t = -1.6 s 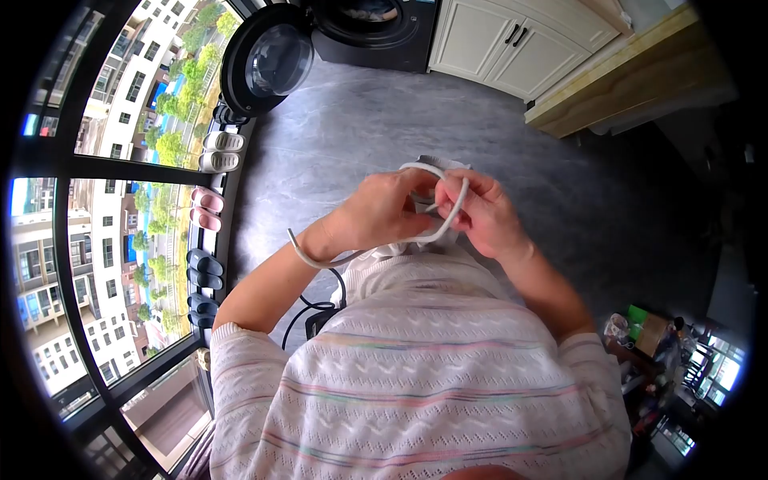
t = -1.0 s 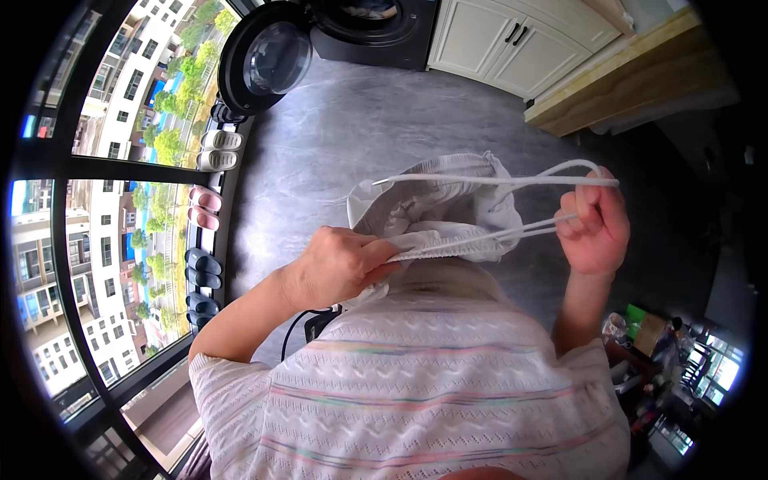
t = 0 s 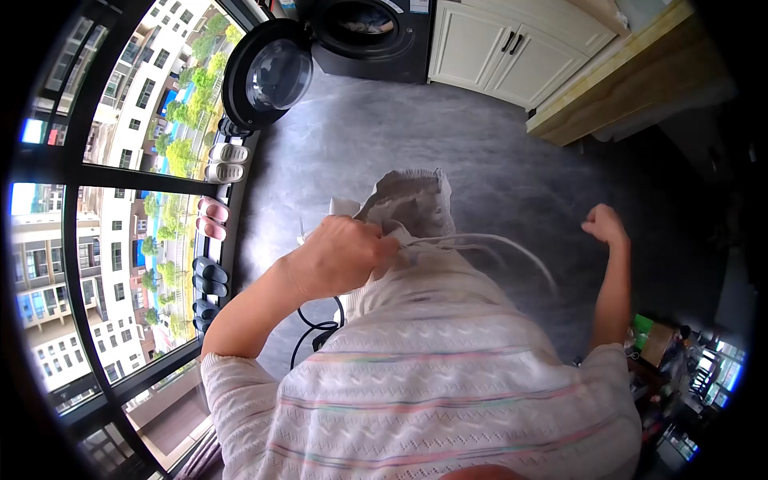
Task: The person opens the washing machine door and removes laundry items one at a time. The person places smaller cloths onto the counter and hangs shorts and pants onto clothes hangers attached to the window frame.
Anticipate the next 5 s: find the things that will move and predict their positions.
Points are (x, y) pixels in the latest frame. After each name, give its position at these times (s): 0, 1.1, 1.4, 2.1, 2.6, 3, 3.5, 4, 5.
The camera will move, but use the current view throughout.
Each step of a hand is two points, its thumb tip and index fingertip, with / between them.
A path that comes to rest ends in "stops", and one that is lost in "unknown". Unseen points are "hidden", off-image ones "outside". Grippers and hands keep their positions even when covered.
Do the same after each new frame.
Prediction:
light grey drawstring shorts: (402, 216) (291, 87) (281, 50) (279, 28) (291, 37) (280, 29) (255, 44) (182, 88) (135, 165)
blue-grey clothes hanger: hidden outside outside outside outside outside outside outside (108, 150)
left hand: (371, 256)/(385, 249) (263, 125)/(260, 124) (249, 103)/(248, 106) (254, 42)/(249, 43) (259, 52)/(254, 54) (256, 48)/(251, 51) (232, 56)/(228, 61) (155, 97)/(153, 103) (109, 262)/(106, 260)
right hand: (576, 202)/(575, 197) (308, 29)/(302, 26) outside/(278, 0) outside outside outside outside outside (99, 120)/(112, 113)

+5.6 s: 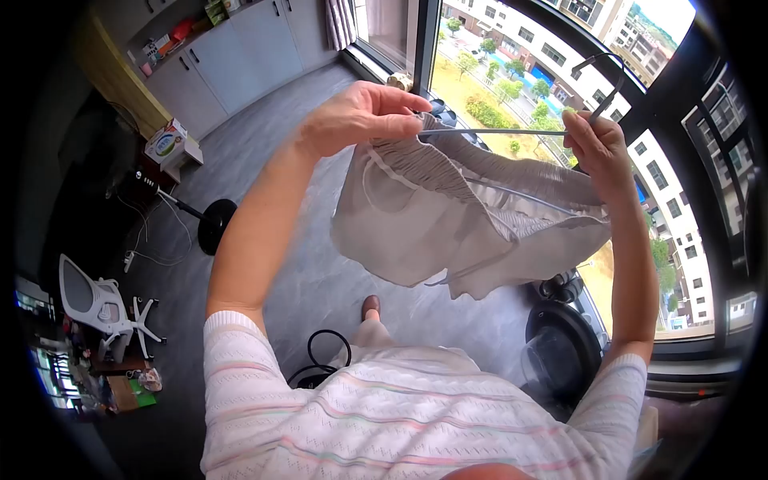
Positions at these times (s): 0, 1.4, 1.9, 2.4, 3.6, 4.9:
light grey drawstring shorts: (456, 222) outside outside outside outside outside
blue-grey clothes hanger: (528, 156) outside outside outside outside outside
left hand: (415, 125)/(424, 115) outside outside outside outside outside
right hand: (568, 111)/(563, 137) outside outside outside outside outside

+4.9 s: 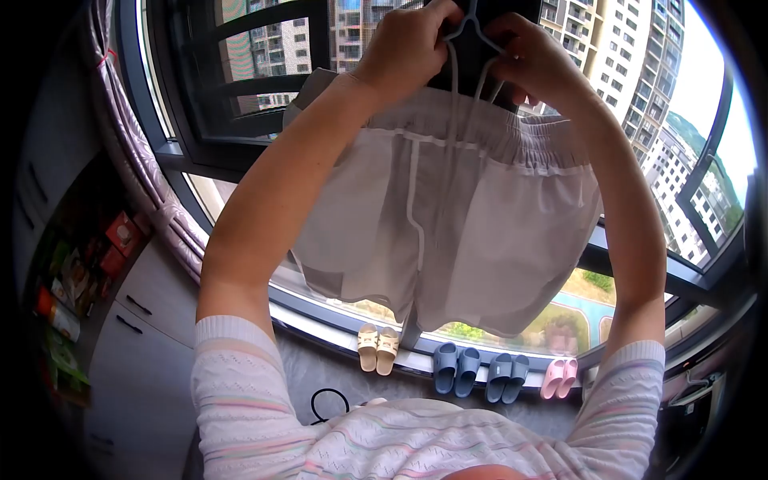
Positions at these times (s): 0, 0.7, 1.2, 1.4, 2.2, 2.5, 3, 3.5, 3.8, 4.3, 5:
light grey drawstring shorts: (444, 210) (443, 200) (444, 199) (441, 200) (444, 220) (435, 216) (439, 202) (431, 215) (438, 212) (446, 212) (450, 226)
left hand: (450, 36)/(457, 22) (427, 28)/(438, 22) outside/(447, 5) outside outside outside outside/(577, 4) (465, 29)/(475, 22) (474, 16)/(484, 21) (470, 4)/(474, 12) (454, 19)/(461, 19)
right hand: (498, 64)/(490, 45) (535, 60)/(511, 39) outside/(504, 5) outside outside (530, 82)/(514, 63) (480, 34)/(480, 25) outside/(499, 5) outside/(538, 10) outside/(470, 5) outside

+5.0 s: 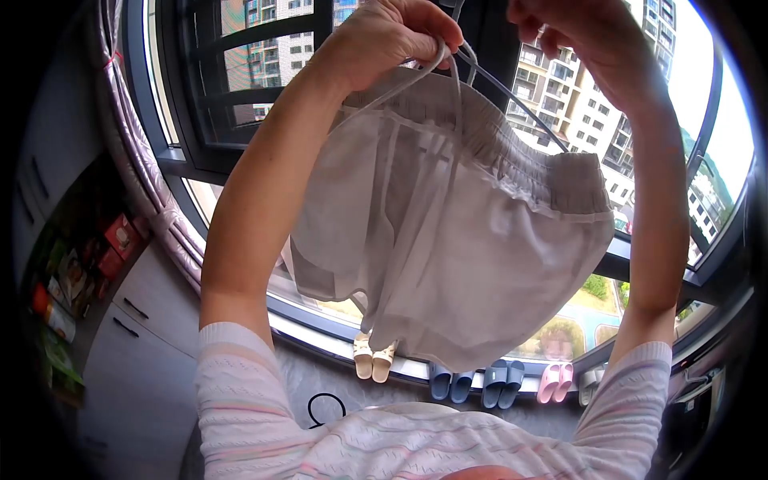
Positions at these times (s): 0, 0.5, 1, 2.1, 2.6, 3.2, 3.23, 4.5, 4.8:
light grey drawstring shorts: (444, 216) (429, 213) (436, 202) (451, 194) (449, 193) (446, 195) stops
left hand: (447, 38)/(453, 38) (443, 19)/(441, 16) (418, 48)/(405, 47) (501, 37)/(503, 32) (483, 47)/(484, 45) (456, 36)/(463, 33) (454, 37)/(461, 32) (449, 14)/(450, 12) (439, 48)/(429, 44)
right hand: (526, 18)/(510, 19) (460, 29)/(461, 38) (592, 27)/(579, 35) (503, 12)/(472, 33) (487, 49)/(481, 33) (487, 63)/(476, 44) (489, 50)/(479, 29) (494, 6)/(488, 3) (531, 25)/(516, 21)

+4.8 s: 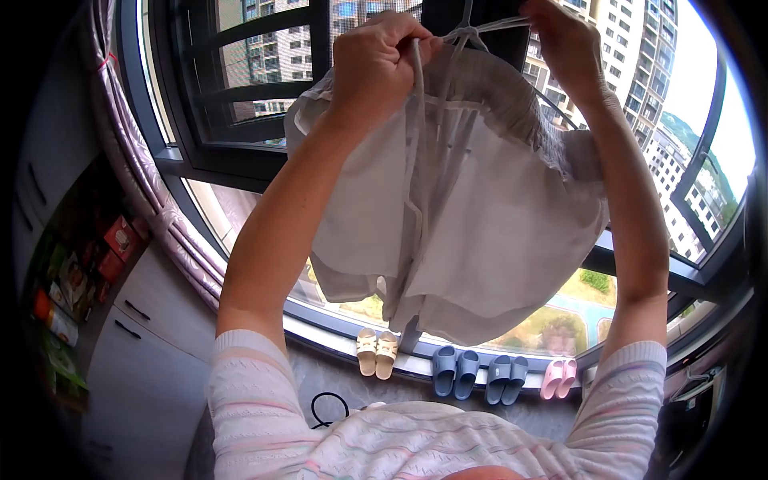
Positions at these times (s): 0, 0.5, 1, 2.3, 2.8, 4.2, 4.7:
left hand: (444, 39)/(432, 34) outside/(460, 20) (436, 6)/(450, 35) (479, 17)/(480, 29) (471, 21)/(471, 27) (445, 8)/(447, 10) (444, 8)/(453, 12)
right hand: (542, 16)/(526, 11) outside outside (467, 69)/(474, 67) (485, 8)/(493, 14) (466, 33)/(480, 26) (486, 11)/(487, 14)

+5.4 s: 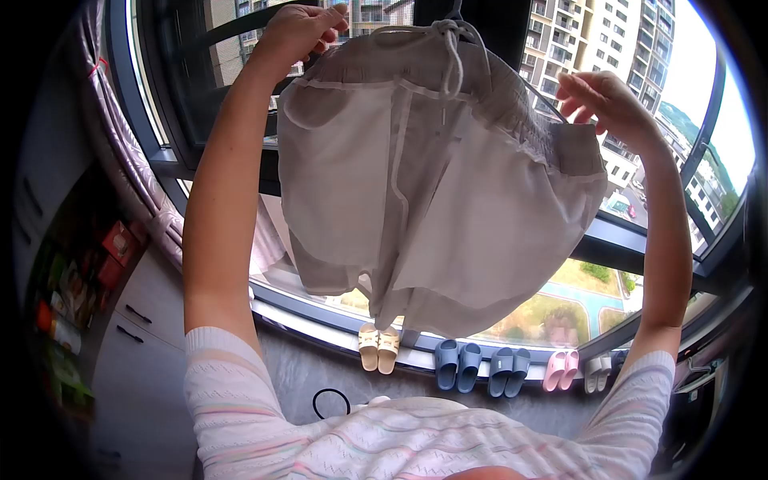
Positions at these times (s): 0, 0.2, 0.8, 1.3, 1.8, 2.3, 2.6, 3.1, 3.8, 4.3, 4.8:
light grey drawstring shorts: (432, 180) (426, 176) (432, 173) (455, 177) (476, 184) (457, 179) (445, 180) (438, 186) (426, 227) (437, 230) (421, 246)
left hand: (354, 9)/(344, 27) (345, 43)/(324, 68) (304, 66)/(296, 64) (316, 84)/(312, 66) (539, 85)/(530, 70) (373, 28)/(359, 13) (315, 78)/(321, 75) (292, 122)/(298, 113) (282, 204)/(283, 187) (304, 259)/(306, 253) (303, 281)/(303, 281)
right hand: (562, 76)/(563, 95) (556, 106)/(561, 133) (601, 110)/(592, 99) (610, 120)/(608, 107) (606, 123)/(608, 110) (616, 118)/(611, 108) (607, 108)/(600, 100) (599, 116)/(589, 113) (603, 171)/(589, 164) (597, 236)/(587, 224) (543, 295)/(541, 285)

